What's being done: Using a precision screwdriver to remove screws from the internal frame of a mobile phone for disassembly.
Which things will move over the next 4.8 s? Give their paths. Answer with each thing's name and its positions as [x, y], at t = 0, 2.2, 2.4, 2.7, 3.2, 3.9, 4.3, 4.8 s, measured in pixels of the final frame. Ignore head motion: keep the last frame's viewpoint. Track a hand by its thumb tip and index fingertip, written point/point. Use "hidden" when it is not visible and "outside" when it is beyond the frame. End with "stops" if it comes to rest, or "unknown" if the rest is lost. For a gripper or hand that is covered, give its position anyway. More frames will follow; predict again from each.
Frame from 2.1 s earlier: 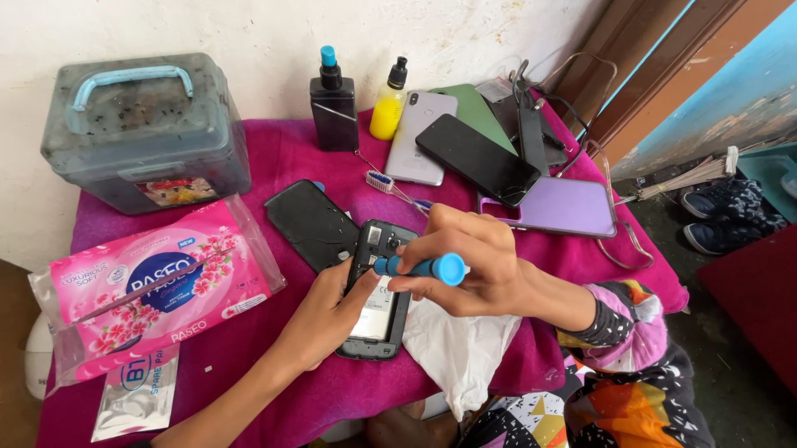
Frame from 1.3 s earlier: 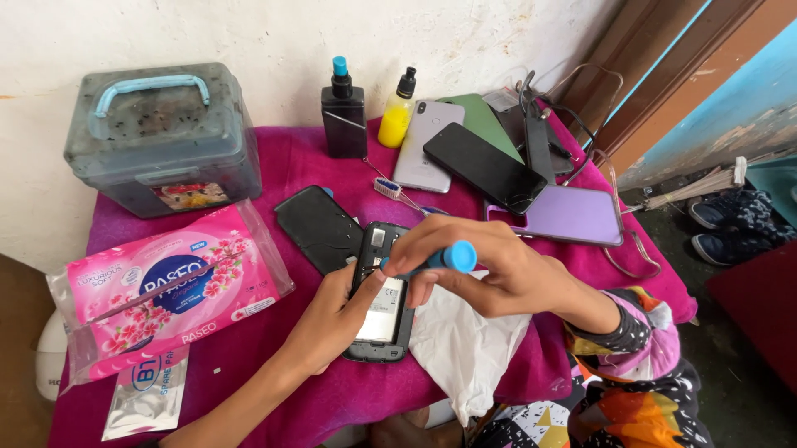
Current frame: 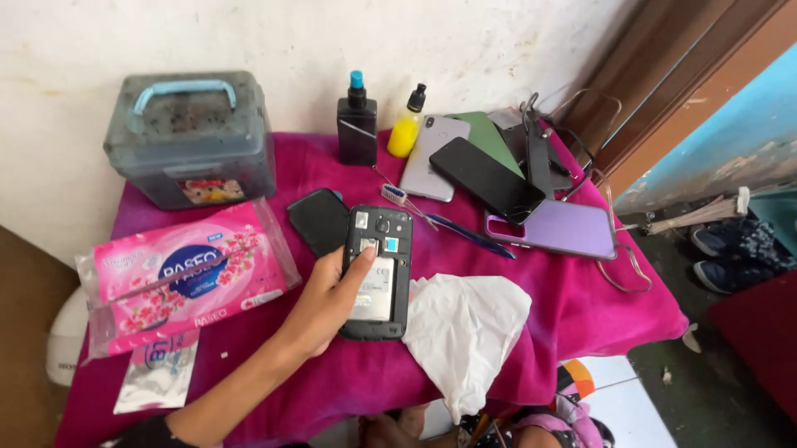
black phone with exposed internal frame: [376, 273] [307, 217] [306, 216] [305, 218] [302, 216] [315, 217] [319, 220] [323, 224]
left hand: [380, 235]/[395, 263] [295, 194]/[322, 184] [292, 192]/[319, 184] [294, 192]/[320, 186] [304, 190]/[321, 193] [316, 185]/[339, 202] [325, 187]/[343, 207] [329, 191]/[345, 211]

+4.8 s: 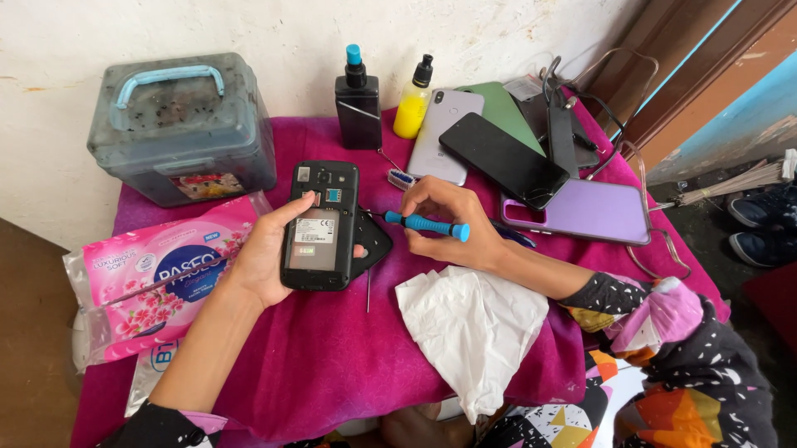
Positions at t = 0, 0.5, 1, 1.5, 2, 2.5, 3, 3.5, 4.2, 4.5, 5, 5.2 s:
black phone with exposed internal frame: [320, 225] [321, 227] [320, 222] [319, 210] [324, 204] [340, 213] stops
blue precision screwdriver: [420, 224] [420, 224] [431, 209] [471, 181] [473, 188] [466, 207] [472, 215] [473, 224] [470, 230] [467, 231] [469, 223] [473, 215]
left hand: [323, 190]/[344, 208] [326, 191]/[346, 207] [327, 188]/[341, 195] [356, 245]/[344, 195] [365, 251]/[340, 192] [380, 269]/[353, 205] [378, 264]/[354, 206] [377, 264]/[355, 209] [384, 271]/[357, 208] [385, 272]/[357, 213] stops
right hand: [403, 234]/[405, 213] [404, 234]/[405, 213] [413, 219]/[415, 201] [449, 194]/[450, 175] [471, 190]/[449, 184] [462, 215]/[441, 201] [468, 223]/[447, 207] [469, 236]/[445, 216] [457, 244]/[438, 226] [449, 248]/[431, 229] [456, 236]/[441, 222] [463, 226]/[444, 219]

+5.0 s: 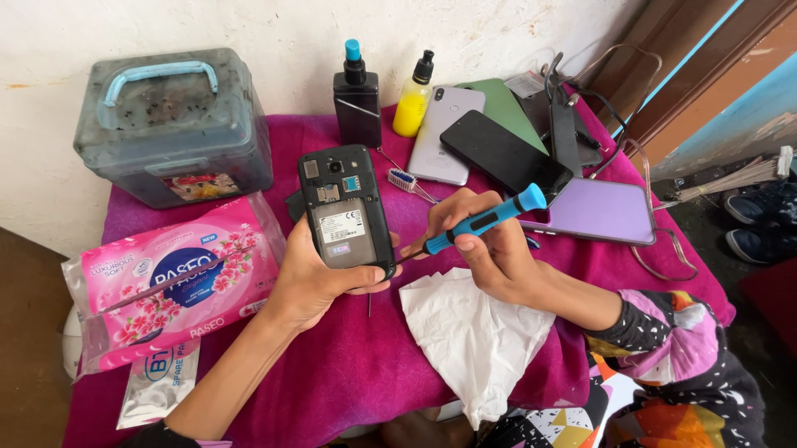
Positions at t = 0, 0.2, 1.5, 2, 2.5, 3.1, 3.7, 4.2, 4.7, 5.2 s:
blue precision screwdriver: [474, 224] [478, 216] [479, 231] [485, 239] [484, 233] [474, 264] [448, 249] [450, 252] [448, 253] [448, 236]
right hand: [461, 238]/[446, 223] [469, 228]/[449, 220] [476, 243]/[454, 228] [478, 251]/[458, 232] [485, 245]/[462, 227] [456, 286]/[444, 259] [419, 275]/[402, 226] [439, 265]/[439, 247] [480, 254]/[468, 223] [461, 243]/[449, 194]

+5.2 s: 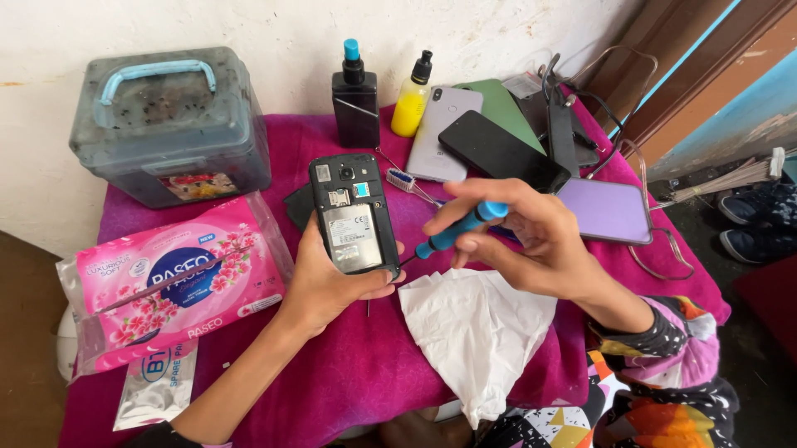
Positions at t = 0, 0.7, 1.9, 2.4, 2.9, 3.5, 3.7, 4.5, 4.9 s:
blue precision screwdriver: [451, 234] [454, 241] [456, 257] [450, 255] [450, 244] [456, 261] [461, 246] [455, 258] [453, 258]
right hand: [464, 241]/[452, 191] [462, 262]/[453, 230] [439, 280]/[457, 235] [443, 274]/[461, 246] [462, 243]/[439, 248] [434, 278]/[470, 256] [446, 262]/[460, 228] [441, 275]/[452, 261] [433, 272]/[454, 257]

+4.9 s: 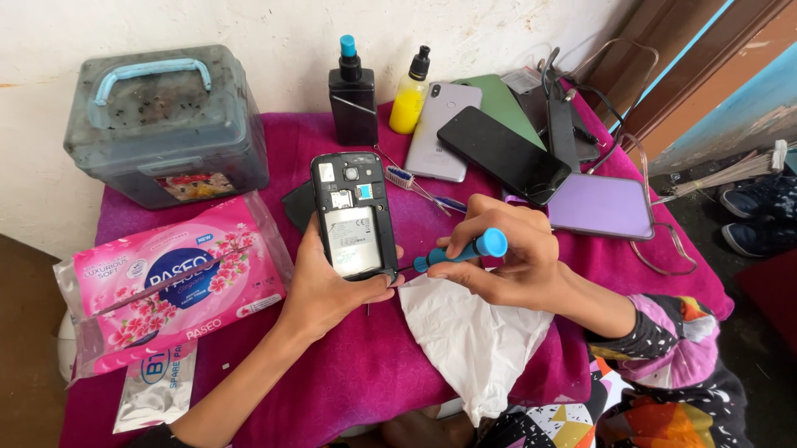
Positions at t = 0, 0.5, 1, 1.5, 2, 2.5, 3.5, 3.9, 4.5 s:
blue precision screwdriver: [451, 255] [453, 247] [445, 266] [451, 260] [454, 256] [457, 256] [489, 186] [474, 198] [469, 204]
right hand: [430, 269]/[451, 255] [432, 267]/[441, 251] [440, 273]/[435, 266] [437, 272]/[441, 262] [432, 271]/[447, 256] [430, 277]/[446, 269] [484, 191]/[488, 176] [466, 205]/[469, 188] [461, 212]/[463, 194]

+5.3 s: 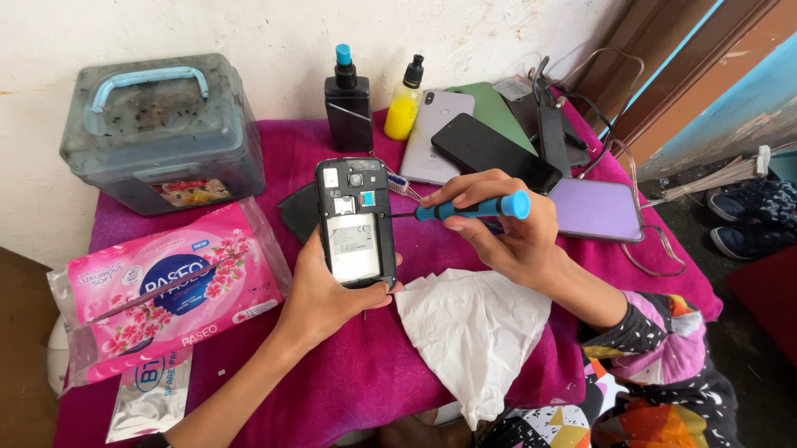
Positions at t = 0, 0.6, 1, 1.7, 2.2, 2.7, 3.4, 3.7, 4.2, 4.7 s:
blue precision screwdriver: [461, 209] [463, 199] [452, 211] [451, 209] [458, 219] [457, 223] [462, 224] [465, 222] [459, 214] [456, 227]
left hand: [393, 290]/[373, 234] [395, 289]/[374, 230] [393, 293]/[371, 234] [397, 295]/[375, 236] [398, 296]/[375, 236] [397, 297]/[376, 235] [400, 304]/[379, 241] [404, 307]/[382, 243] [398, 300]/[375, 238] [398, 298]/[378, 236]
right hand: [447, 219]/[454, 202] [432, 218]/[458, 183] [465, 214]/[445, 204] [481, 219]/[464, 173] [465, 227]/[468, 202] [460, 238]/[476, 223] [463, 233]/[485, 222] [466, 228]/[485, 215] [471, 223]/[455, 205] [448, 239]/[450, 228]

